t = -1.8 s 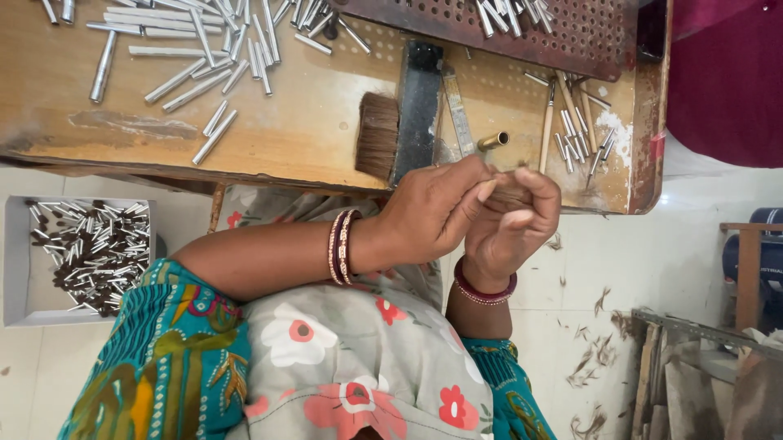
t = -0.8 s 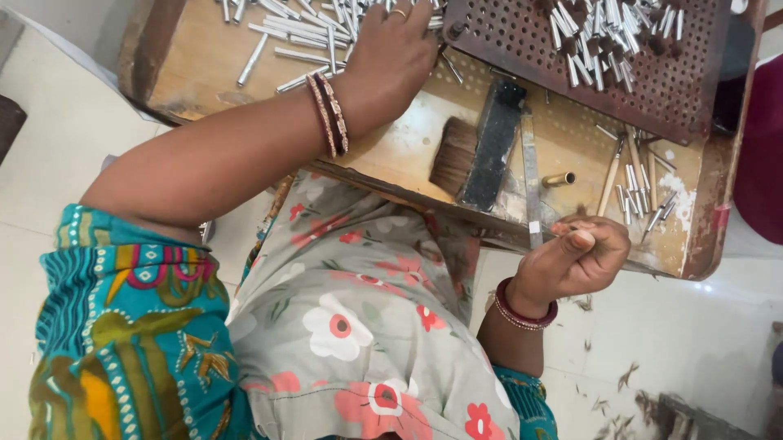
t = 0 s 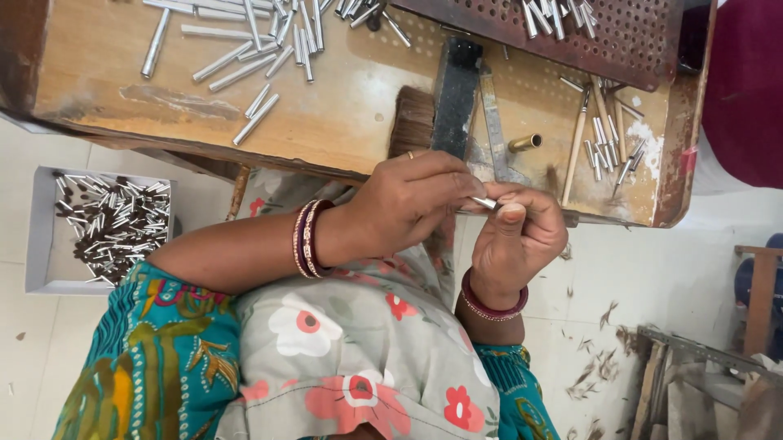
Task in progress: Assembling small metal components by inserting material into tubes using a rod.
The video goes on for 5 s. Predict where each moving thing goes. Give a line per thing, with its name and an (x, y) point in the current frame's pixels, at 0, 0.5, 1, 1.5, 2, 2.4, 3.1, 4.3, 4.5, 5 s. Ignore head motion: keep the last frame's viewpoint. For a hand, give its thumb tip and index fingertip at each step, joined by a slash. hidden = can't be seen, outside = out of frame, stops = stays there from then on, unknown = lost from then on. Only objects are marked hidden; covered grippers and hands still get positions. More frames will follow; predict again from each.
brass tube mould: (525, 143) (525, 143) (525, 143) (525, 143) (534, 146) (572, 97) (537, 144) (518, 144) stops
wooden rod with metal tip: (575, 147) (575, 147) (575, 147) (575, 147) (575, 147) (575, 147) (575, 147) (470, 193) (468, 190) (546, 141)
small silver ferrule: (483, 202) (480, 201) (470, 198) (477, 208) (422, 130) (398, 90) (404, 101) (427, 124) (427, 130) (446, 165)
tuft of brown bristles: (499, 208) (494, 203) (492, 202) hidden hidden hidden hidden hidden hidden (443, 156)
left hand: (455, 201)/(477, 191) (448, 202)/(473, 187) (456, 202)/(464, 189) (464, 211)/(472, 198) (428, 144)/(427, 136) (403, 103)/(394, 100) (409, 113)/(402, 110) (424, 134)/(429, 133) (428, 143)/(429, 145) (449, 178)/(437, 176)
right hand: (516, 213)/(507, 198) (484, 210)/(504, 198) (496, 222)/(512, 193) (477, 248)/(508, 192) (530, 142)/(564, 134) (589, 96)/(592, 95) (533, 145)/(541, 140) (478, 203)/(490, 200) (476, 201)/(487, 197) (537, 174)/(551, 161)

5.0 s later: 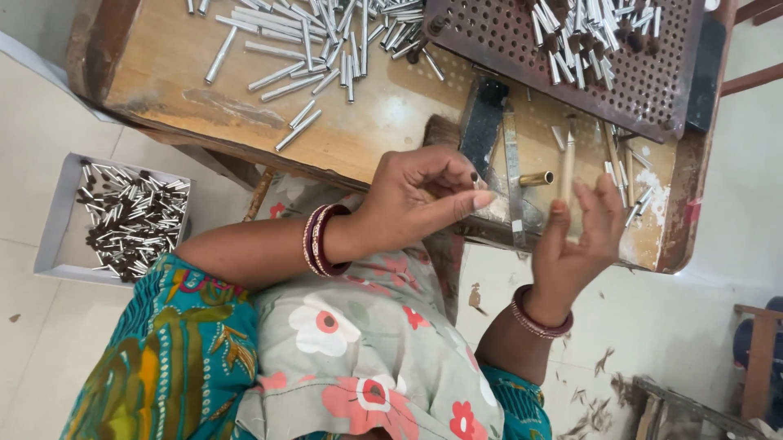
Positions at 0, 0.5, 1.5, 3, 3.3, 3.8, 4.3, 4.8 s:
wooden rod with metal tip: (568, 171) (594, 162) stops
small silver ferrule: (476, 185) (491, 230) (482, 231) (504, 261) (489, 225) hidden hidden hidden
tuft of brown bristles: (475, 176) hidden hidden (505, 242) (495, 212) hidden hidden hidden
left hand: (479, 198)/(466, 194) (485, 213)/(488, 208) (483, 207)/(480, 205) (495, 265)/(500, 259) (480, 225)/(480, 218) (428, 156)/(432, 100) (455, 184)/(447, 113) (425, 155)/(434, 118)
right hand: (558, 202)/(570, 191) (483, 243)/(491, 224) (472, 246)/(477, 233) (501, 270)/(519, 270) (472, 240)/(484, 225) (586, 67)/(619, 40) (463, 198)/(483, 186) (450, 172)/(455, 173)

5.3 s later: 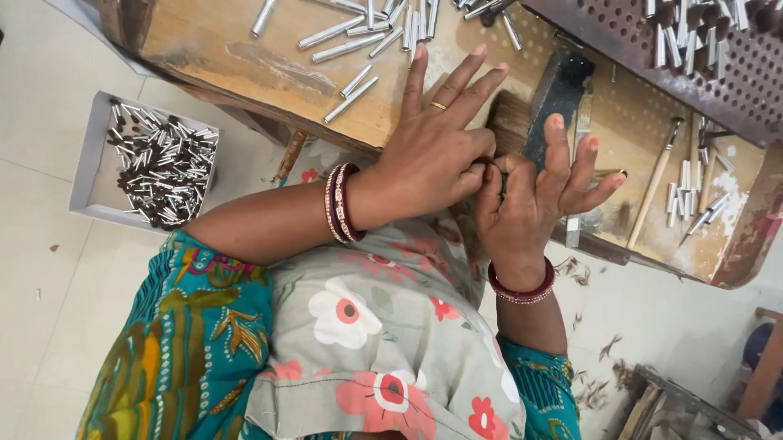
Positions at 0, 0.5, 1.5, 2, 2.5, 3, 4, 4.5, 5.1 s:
brass tube mould: (608, 181) (608, 181) (608, 181) (608, 181) (608, 181) (608, 181) (630, 199) (630, 201) (627, 192)
tuft of brown bristles: (492, 163) (514, 182) (567, 228) (587, 206) (603, 188) (623, 179) hidden hidden hidden
left hand: (477, 172)/(469, 162) (533, 211)/(511, 199) (568, 230)/(551, 226) (601, 182)/(649, 135) (601, 190)/(650, 150) (615, 179)/(703, 99) (497, 122)/(478, 124) (491, 120)/(473, 125) (478, 120)/(468, 114)
right hand: (500, 163)/(510, 169) (543, 216)/(557, 213) (572, 241)/(575, 227) (622, 179)/(614, 181) (604, 186)/(616, 180) (580, 210)/(657, 171) (582, 179)/(603, 183) (583, 180)/(607, 186) (577, 176)/(601, 187)

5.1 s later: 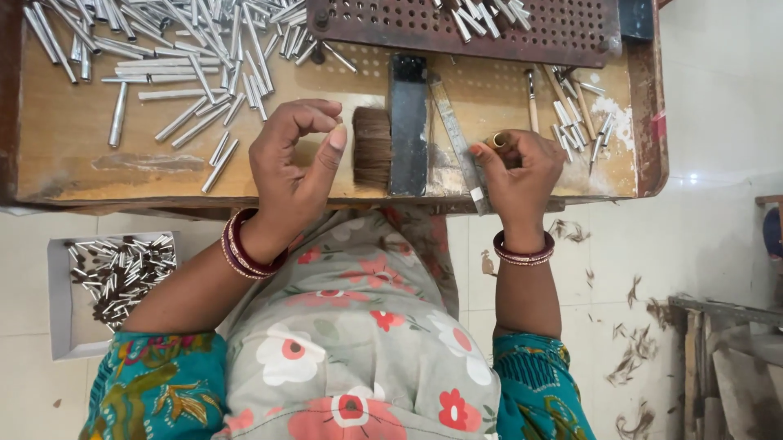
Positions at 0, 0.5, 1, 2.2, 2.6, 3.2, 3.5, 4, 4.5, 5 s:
brass tube mould: (497, 142) (491, 143) (473, 147) stops
small silver ferrule: hidden hidden hidden hidden hidden (365, 37) (448, 196) (448, 204) (436, 205) (431, 206)
tuft of brown bristles: hidden hidden (505, 140) (478, 182) (507, 187) (482, 196) (472, 199) (465, 207) hidden hidden
left hand: (338, 133)/(329, 132) (335, 133)/(327, 130) (393, 151)/(384, 139) (456, 187)/(449, 189) (288, 18)/(291, 14) (359, 42)/(339, 49) (428, 205)/(438, 187) (429, 208)/(439, 191) (415, 208)/(428, 195) (427, 214)/(426, 197)
right hand: (473, 145)/(499, 146) (474, 146)/(496, 142) (514, 136)/(515, 143) (476, 197)/(485, 191) (534, 189)/(539, 179) (503, 196)/(506, 186) (493, 206)/(486, 192) (475, 213)/(478, 196) (420, 227)/(450, 177) (447, 276)/(481, 183)

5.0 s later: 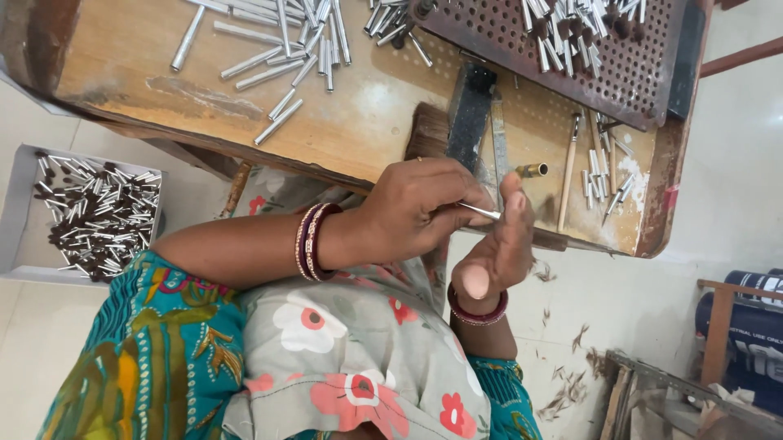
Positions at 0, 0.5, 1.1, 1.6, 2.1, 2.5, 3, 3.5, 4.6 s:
wooden rod with metal tip: (569, 172) (569, 172) (524, 213) (489, 212) (569, 163) stops
small silver ferrule: (483, 211) (477, 202) (456, 129) (455, 144) (479, 188) (487, 229) (472, 229) (473, 233) (505, 257)
tuft of brown bristles: hidden hidden hidden hidden (477, 178) hidden hidden hidden (503, 241)
left hand: (476, 218)/(482, 202) (475, 213)/(480, 190) (455, 146)/(464, 138) (457, 156)/(458, 158) (483, 203)/(468, 196) (478, 209)/(482, 203) (468, 198)/(466, 207) (472, 202)/(465, 211) (448, 276)/(449, 259)
right hand: (480, 281)/(531, 201) (490, 221)/(493, 210) (535, 220)/(539, 217) (497, 222)/(507, 223) (511, 202)/(525, 192) (476, 244)/(480, 223) (468, 243)/(477, 231) (466, 249)/(473, 234) (507, 267)/(511, 260)

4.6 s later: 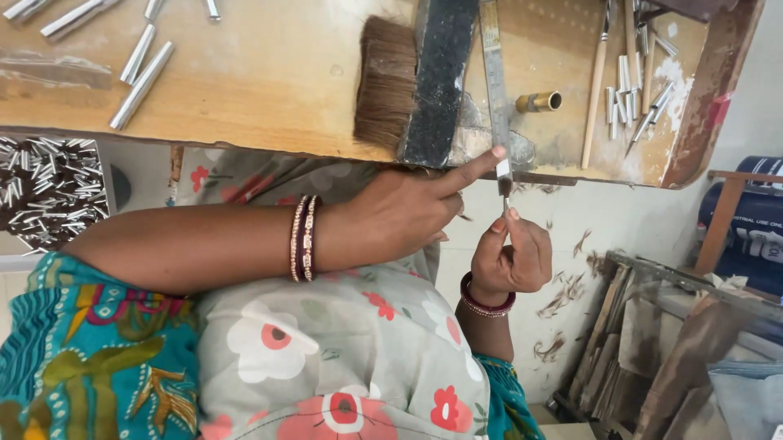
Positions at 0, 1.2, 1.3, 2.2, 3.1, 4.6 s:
tuft of brown bristles: hidden hidden hidden hidden (421, 101) (560, 110)
left hand: (439, 234)/(440, 215) (375, 55)/outside (389, 131)/outside (414, 124)/outside (396, 113)/(387, 106) (555, 109)/(596, 54)
right hand: (509, 217)/(514, 210) outside outside (484, 152)/(495, 95) (437, 94)/(445, 98) (570, 102)/(566, 104)

